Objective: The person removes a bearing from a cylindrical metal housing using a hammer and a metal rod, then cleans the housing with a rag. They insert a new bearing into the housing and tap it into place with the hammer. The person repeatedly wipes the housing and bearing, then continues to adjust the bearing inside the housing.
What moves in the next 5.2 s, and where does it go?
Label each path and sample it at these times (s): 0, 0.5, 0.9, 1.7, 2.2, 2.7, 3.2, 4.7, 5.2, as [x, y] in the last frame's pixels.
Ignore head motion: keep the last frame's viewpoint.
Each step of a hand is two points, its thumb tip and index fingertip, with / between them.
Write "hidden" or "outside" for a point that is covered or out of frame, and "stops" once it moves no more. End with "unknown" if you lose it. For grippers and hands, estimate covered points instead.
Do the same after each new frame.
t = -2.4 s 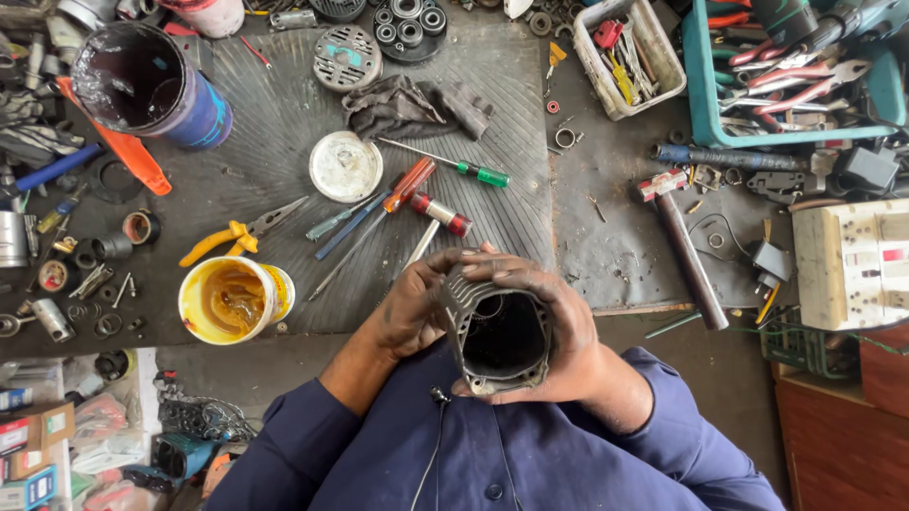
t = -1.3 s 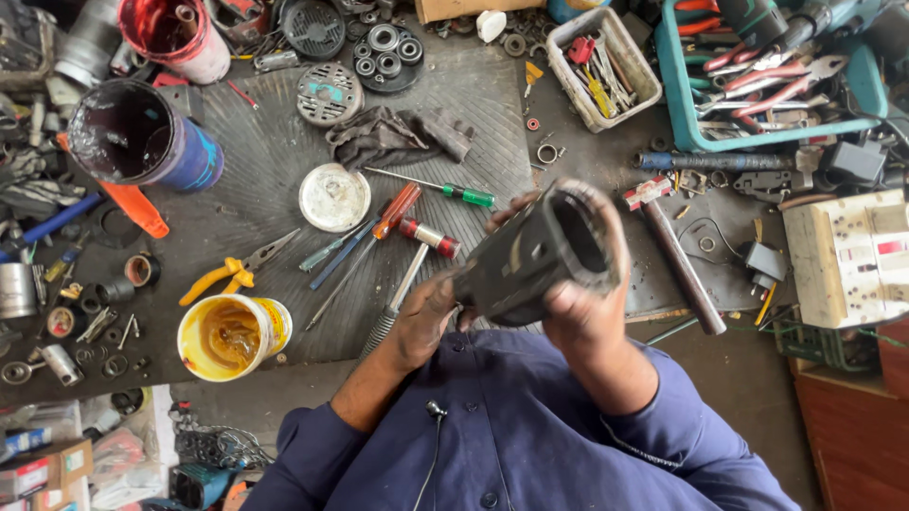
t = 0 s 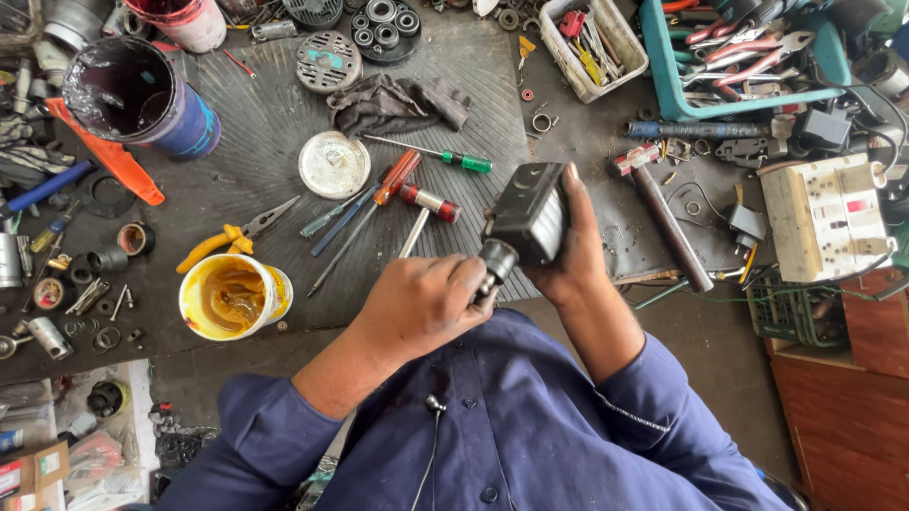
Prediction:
grey metal housing: [525, 217] [441, 262] [456, 245] [392, 262] [380, 275] [391, 290] [484, 279] [524, 171] [557, 184]
red-headed mallet: [416, 231] [404, 243] [385, 254] [439, 310] [421, 315] [411, 306] [374, 288] [485, 252] [496, 258]
steel spindle shaft: [486, 288] hidden hidden hidden hidden hidden [476, 314] hidden hidden
left hand: [487, 293]/[469, 277] [397, 301]/[380, 264] [371, 307]/[382, 284] [376, 360]/[394, 322] [362, 364]/[387, 328] [344, 349]/[368, 314] [343, 336]/[352, 298] [425, 298]/[448, 258] [434, 304]/[465, 272]
right hand: [574, 168]/[522, 178] [448, 310]/[499, 230] [447, 289]/[518, 237] [448, 278]/[547, 268] [436, 296]/[523, 280] [441, 306]/[521, 281] [656, 315]/[609, 244] [487, 258]/[545, 184] [515, 250]/[551, 184]

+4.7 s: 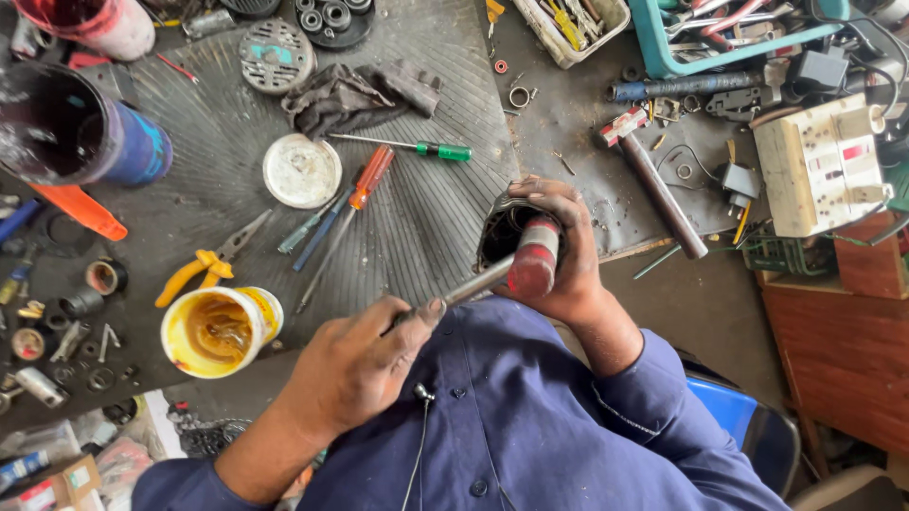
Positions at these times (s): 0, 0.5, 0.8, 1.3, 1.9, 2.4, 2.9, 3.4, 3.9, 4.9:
grey metal housing: [511, 234] [551, 228] [544, 236] [588, 175] [491, 200] [413, 176] stops
red-headed mallet: [477, 284] [496, 288] [494, 266] [391, 251] [418, 231] [423, 254] [423, 238] [352, 284] stops
steel spindle shaft: hidden hidden hidden [524, 208] [551, 180] [537, 181] [529, 190] [502, 251] [487, 186] [483, 162]
steel bearing ring: hidden hidden hidden hidden hidden [557, 193] [549, 202] [537, 258] [563, 244] [536, 235]
dark grey rag: [359, 97] [359, 97] [359, 97] [359, 97] [359, 97] [359, 97] [359, 97] [359, 97] [359, 97] [311, 26]
left hand: [421, 331]/[440, 292] [432, 336]/[460, 305] [417, 324]/[452, 280] [392, 306]/[373, 268] [401, 278]/[388, 252] [381, 290]/[376, 263] [397, 270]/[393, 247] [506, 277]/[499, 221] [494, 203]/[481, 161] outside
right hand: [480, 276]/[533, 199] [508, 260]/[539, 192] [507, 276]/[532, 197] [640, 161]/[584, 151] [516, 190]/[488, 181] [518, 203]/[563, 181] [518, 208]/[537, 180] [506, 278]/[510, 234] [552, 268]/[555, 226] [536, 265]/[538, 215]

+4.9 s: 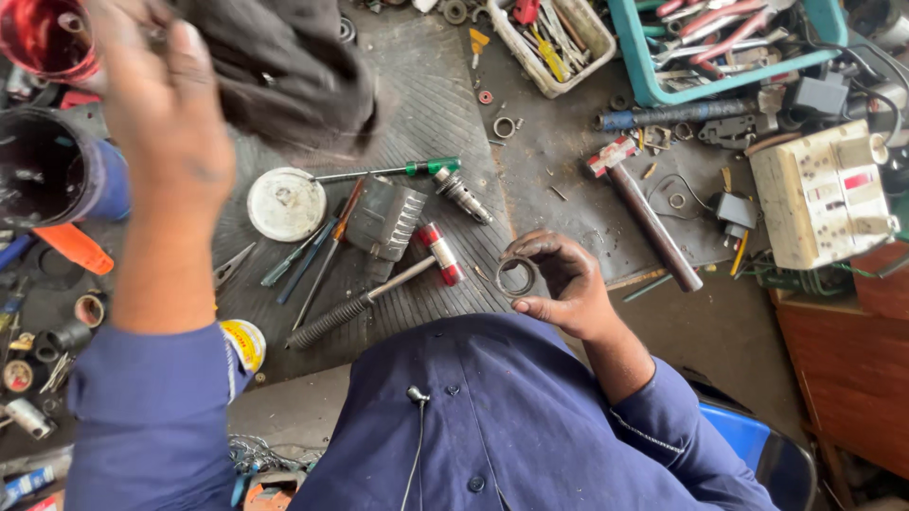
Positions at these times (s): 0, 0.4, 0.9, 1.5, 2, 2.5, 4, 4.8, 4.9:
steel bearing ring: [516, 275] [503, 269] [495, 261] [450, 269] [458, 275] [459, 276] [347, 330] [419, 363] [423, 363]
dark grey rag: [281, 74] [348, 243] [431, 230] [434, 253] [453, 277] [456, 268] [358, 310] [212, 194] [215, 192]
left hand: [192, 55]/[185, 33] [261, 217]/[325, 175] [442, 264]/[440, 236] [405, 244]/[430, 249] [435, 289]/[432, 276] [447, 303]/[439, 278] [321, 345]/[326, 359] [158, 253]/[119, 233] [153, 267]/[151, 246]
right hand: [515, 306]/[518, 254] [498, 300]/[505, 251] [478, 282]/[499, 237] [476, 314]/[466, 301] [467, 291]/[456, 250] [469, 278]/[471, 268] [436, 331]/[417, 309] [427, 398]/[437, 335] [434, 398]/[438, 331]

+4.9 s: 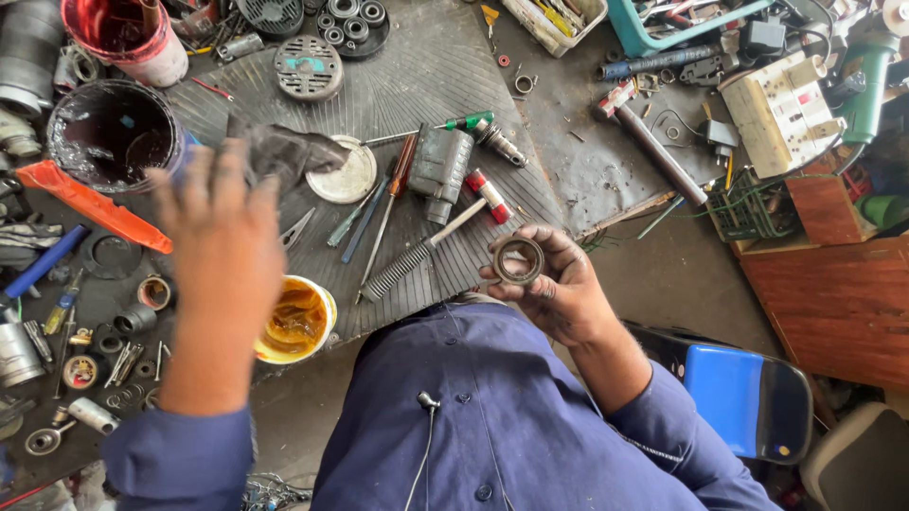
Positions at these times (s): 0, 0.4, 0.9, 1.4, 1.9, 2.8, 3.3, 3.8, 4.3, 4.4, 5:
grey metal housing: [440, 166] [440, 166] [446, 162] [459, 164] [534, 203] [596, 379] [656, 442] [784, 508] outside outside [699, 446]
steel bearing ring: [517, 260] [508, 258] [515, 222] [534, 198] [589, 202] [621, 416] [689, 486] outside outside outside [685, 444]
dark grey rag: [281, 156] [263, 164] stops
left hand: [270, 198]/[271, 175] [436, 256]/[436, 234] [467, 202]/[408, 144] [475, 195]/[421, 128] [530, 241]/[517, 170] [564, 401]/[610, 355] [614, 457]/[685, 426] outside/[819, 496] outside/[873, 507] outside/[860, 500] [671, 460]/[698, 436]
right hand: [537, 283]/[523, 234] [530, 276]/[504, 233] [520, 244]/[516, 204] [532, 218]/[537, 178] [574, 222]/[595, 174] [599, 421]/[641, 396] [660, 488]/[711, 469] outside outside outside [667, 462]/[721, 430]

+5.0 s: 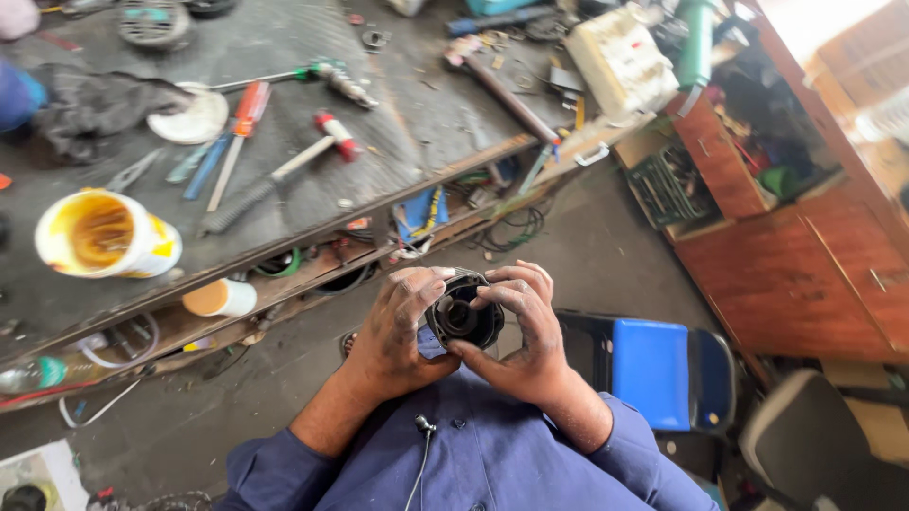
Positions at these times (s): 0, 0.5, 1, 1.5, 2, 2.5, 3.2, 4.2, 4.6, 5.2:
grey metal housing: [464, 311] [328, 260] [371, 171] [290, 79] [246, 108] stops
steel bearing ring: [459, 315] [324, 261] [365, 184] hidden hidden hidden hidden hidden hidden hidden
dark grey rag: [99, 108] [99, 108] [99, 108] [78, 104] [154, 36] [307, 223] [289, 263] [195, 270] [220, 273] [264, 328]
left hand: [465, 345]/[438, 285] [334, 300]/[271, 216] [263, 158]/[242, 116] [125, 73]/[105, 55] [98, 57]/[89, 56] [278, 240]/[282, 213] [252, 252]/[215, 203] [120, 294]/[114, 218] [124, 203]/[188, 250] [176, 406]/[222, 372]
right hand: [453, 342]/[480, 291] [351, 312]/[339, 211] [360, 214]/[373, 133] [310, 126]/[281, 31] [211, 138]/[172, 70] [292, 155]/[287, 152] [298, 169]/[251, 173] [236, 257]/[208, 205] [184, 356]/[124, 326] [234, 317]/[206, 321]

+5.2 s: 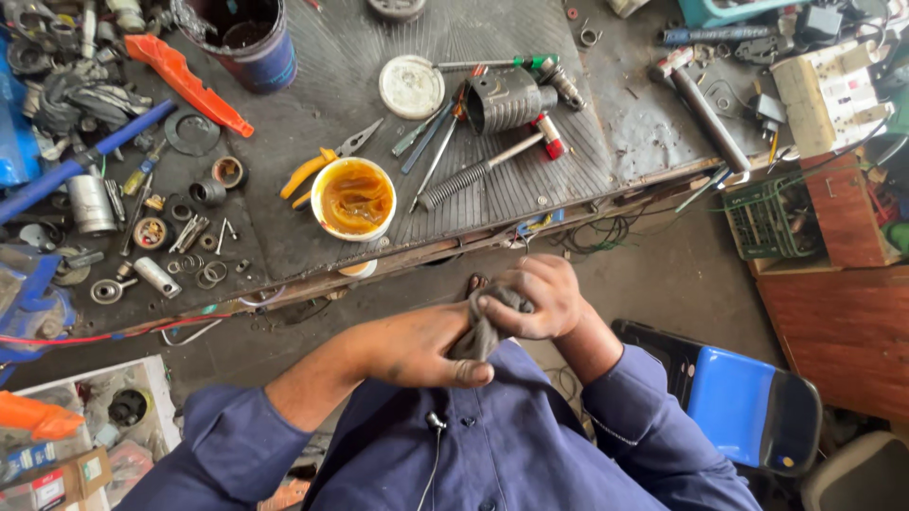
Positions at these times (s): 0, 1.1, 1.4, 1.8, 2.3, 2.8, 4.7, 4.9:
dark grey rag: [491, 312] [601, 275] [605, 277] [593, 281] [576, 286] [606, 359] [595, 367] [597, 310]
left hand: [487, 383]/[474, 349] [386, 334]/[381, 320] [380, 331]/[351, 306] [384, 372]/[382, 333] [434, 479]/[450, 441] outside/[619, 499] unknown
right hand: [490, 301]/[486, 305] [595, 294]/[608, 276] [596, 295]/[610, 276] [584, 299]/[596, 278] [566, 306]/[579, 281] [588, 346]/[610, 339] [581, 339]/[603, 341] [600, 275]/[579, 276]

